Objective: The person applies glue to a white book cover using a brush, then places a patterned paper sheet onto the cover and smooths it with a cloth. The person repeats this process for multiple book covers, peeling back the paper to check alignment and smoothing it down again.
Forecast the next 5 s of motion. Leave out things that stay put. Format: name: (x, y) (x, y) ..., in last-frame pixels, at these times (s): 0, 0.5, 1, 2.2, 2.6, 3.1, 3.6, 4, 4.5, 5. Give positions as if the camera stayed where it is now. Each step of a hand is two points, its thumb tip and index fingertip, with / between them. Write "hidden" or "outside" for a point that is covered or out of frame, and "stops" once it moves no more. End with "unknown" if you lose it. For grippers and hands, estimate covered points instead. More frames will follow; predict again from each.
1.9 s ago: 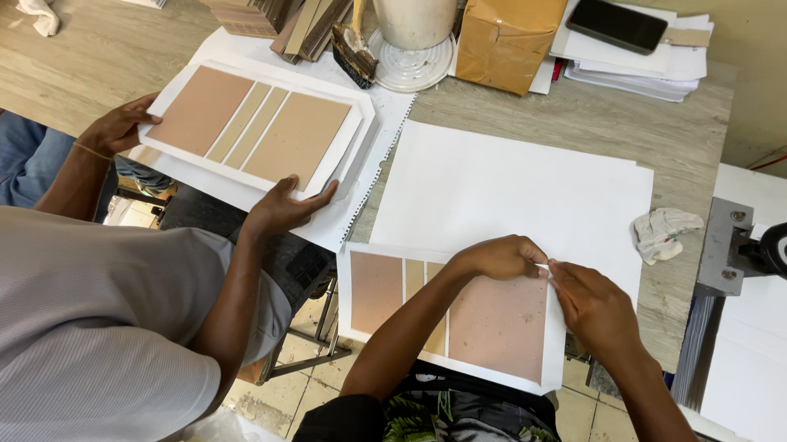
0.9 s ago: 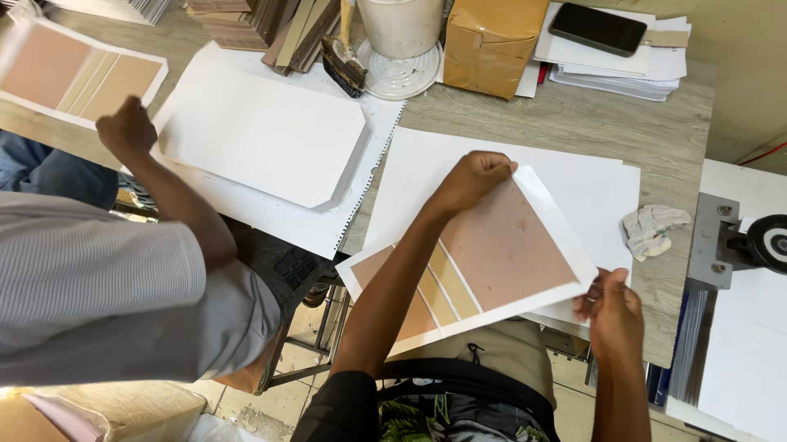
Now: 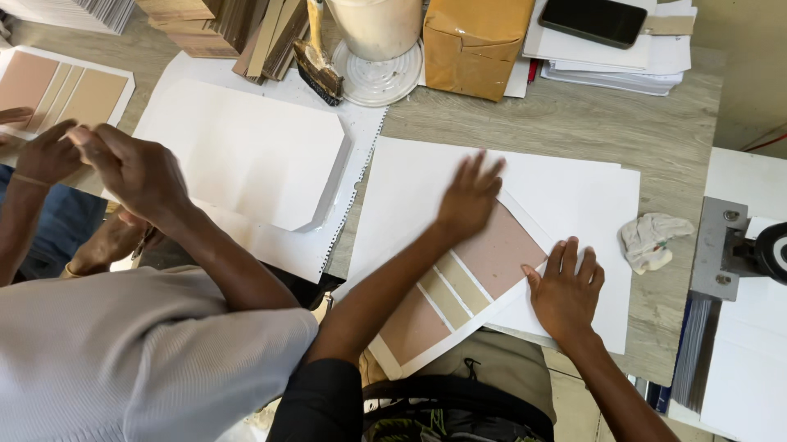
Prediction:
white book cover with brown board panels: (453, 282) (439, 269) (438, 271) (439, 268) (438, 268) (434, 268) (434, 268) (439, 273) (464, 256) (486, 257)
crumpled white cloth: (652, 241) (652, 241) (652, 241) (513, 210) (524, 220) (535, 266) (642, 301) (645, 292) (648, 300) (651, 307)
left hand: (494, 214)/(505, 192) (524, 245)/(540, 230) (518, 255)/(533, 226) (497, 226)/(498, 209) (489, 223)/(495, 216) (488, 221)/(494, 220) (396, 258)/(408, 234) (350, 309)/(349, 297) (349, 291)/(349, 289) (369, 277)/(379, 262)
right hand: (526, 273)/(560, 253) (527, 280)/(543, 257) (577, 277)/(586, 259) (526, 215)/(526, 217) (530, 230)/(531, 228) (541, 264)/(537, 264) (661, 301)/(656, 297) (579, 252)/(578, 243) (602, 258)/(597, 239) (649, 317)/(648, 303)

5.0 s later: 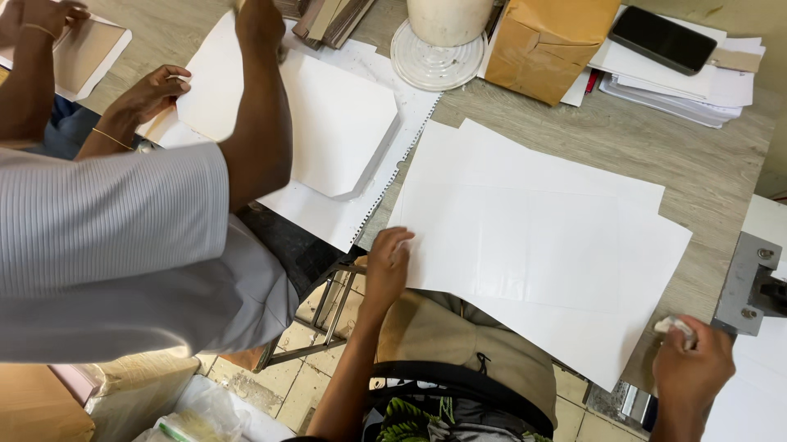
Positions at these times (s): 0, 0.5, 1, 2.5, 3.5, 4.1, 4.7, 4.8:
white book cover with brown board panels: (523, 252) (517, 245) (501, 241) (497, 243) (500, 246) (506, 250) (513, 247) (520, 251)
crumpled white cloth: (673, 327) (519, 290) (522, 213) (508, 242) (496, 291) (489, 184) (564, 333) (627, 309)
left hand: (402, 254)/(414, 242) (450, 234)/(439, 211) (452, 233)/(439, 211) (452, 234)/(440, 213) (450, 234)/(440, 211) (451, 233)/(440, 213) (421, 227)/(420, 210) (403, 230)/(405, 214)
right hand: (669, 336)/(671, 322) (526, 304)/(526, 279) (532, 230)/(531, 207) (512, 267)/(504, 244) (504, 320)/(485, 297) (492, 210)/(482, 192) (573, 354)/(561, 325) (635, 318)/(634, 304)

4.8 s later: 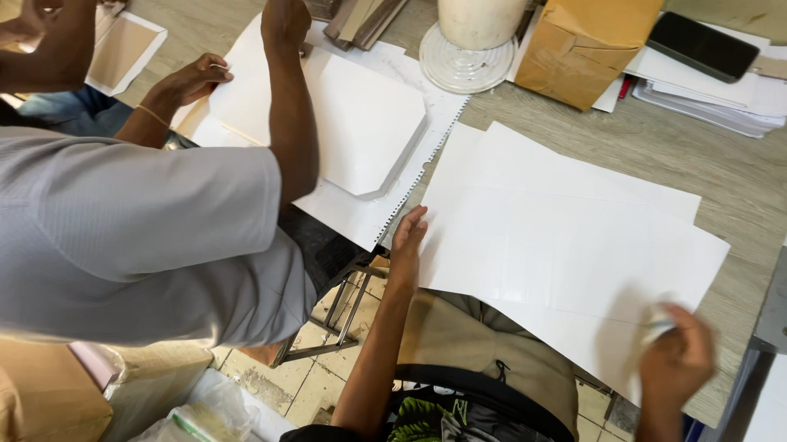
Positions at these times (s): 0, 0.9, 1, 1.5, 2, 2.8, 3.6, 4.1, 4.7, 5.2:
white book cover with brown board panels: (547, 258) (544, 266) (541, 265) (540, 268) (544, 267) (535, 268) (581, 246) (537, 270) (534, 285) (610, 338)
crumpled white cloth: (658, 323) hidden hidden hidden (708, 297) stops
left hand: (428, 232)/(429, 216) (443, 239)/(438, 229) (455, 249)/(452, 238) (450, 248)/(449, 239) (453, 252)/(449, 233) (432, 258)/(432, 237) (477, 301)/(481, 272) (509, 347)/(519, 313) (501, 354)/(517, 320) (493, 322)/(502, 304)
right hand: (666, 333)/(665, 318) (643, 290)/(653, 275) (642, 290)/(651, 273) (643, 288)/(648, 274) (649, 291)/(659, 272) (687, 319)/(661, 295) (655, 332)/(663, 305) (519, 350)/(532, 318) (497, 353)/(510, 321) (712, 420)/(706, 414)

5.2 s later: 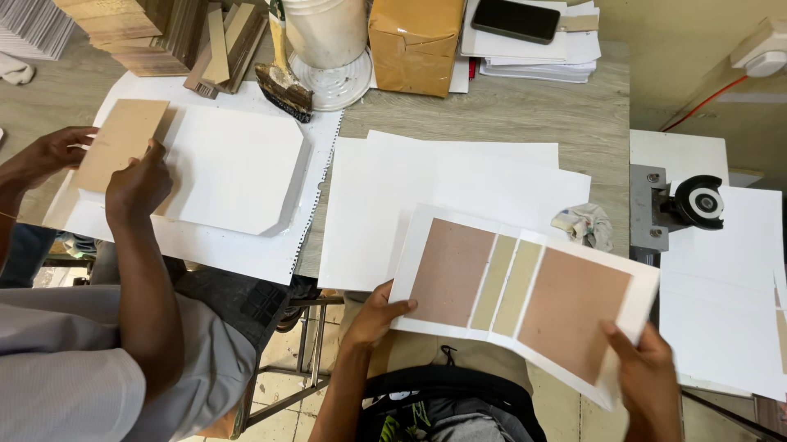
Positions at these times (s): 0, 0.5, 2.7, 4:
white book cover with brown board panels: (514, 289) outside (741, 281) (735, 274)
left hand: (415, 310)/(421, 291) (453, 259)/(464, 250) (401, 272)/(411, 267) (401, 274)/(410, 270)
right hand: (606, 328)/(605, 325) outside (760, 361)/(772, 375) (660, 325)/(731, 337)

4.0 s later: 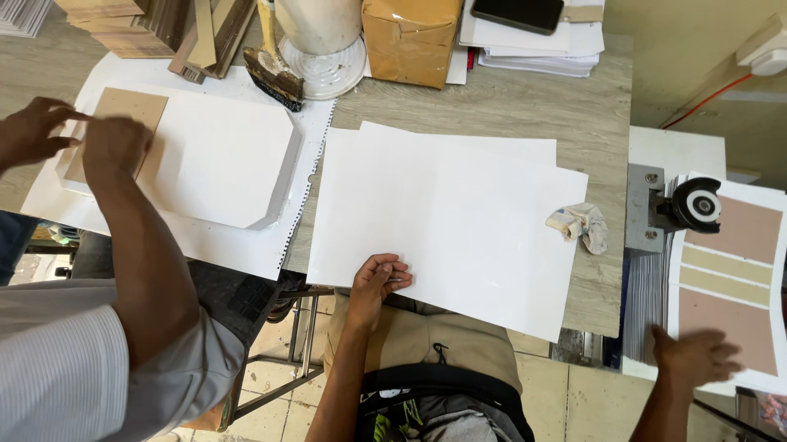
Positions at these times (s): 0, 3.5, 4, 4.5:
left hand: (390, 271)/(399, 266) (390, 270)/(399, 258) (390, 271)/(398, 258) (350, 261)/(348, 242)

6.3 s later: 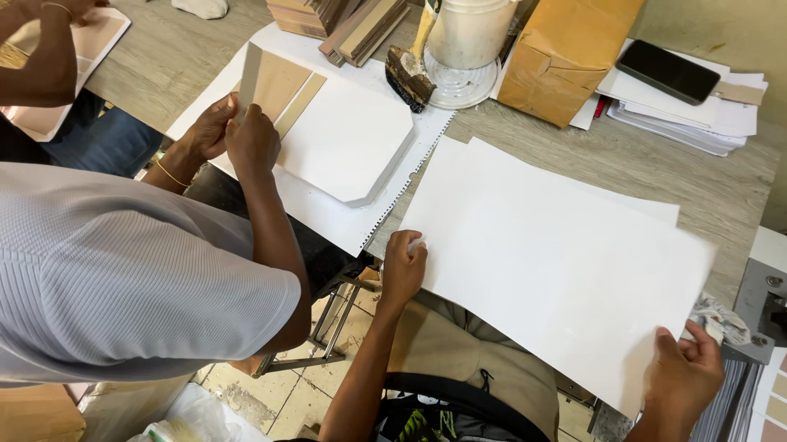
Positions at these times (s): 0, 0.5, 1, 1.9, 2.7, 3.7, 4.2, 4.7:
large white paper sheet: (553, 268) (582, 266) (517, 358) (543, 241) (545, 249) (586, 240) (566, 255) (547, 260)
large white paper sheet: (639, 206) (639, 206) (639, 206) (639, 206) (533, 270) (581, 258) (558, 269) (542, 266)
left hand: (421, 252)/(424, 245) (415, 247)/(410, 231) (388, 286)/(401, 261) (412, 243)/(407, 236) (418, 228)/(411, 222) (416, 217)/(417, 189) (422, 210)/(421, 196) (438, 208)/(427, 197)
right hand: (663, 336)/(683, 332) (677, 357)/(681, 374) (668, 350)/(640, 347) (652, 290)/(665, 283) (648, 292)/(654, 285) (725, 308)/(749, 290) (683, 307)/(686, 312) (666, 302)/(675, 295)

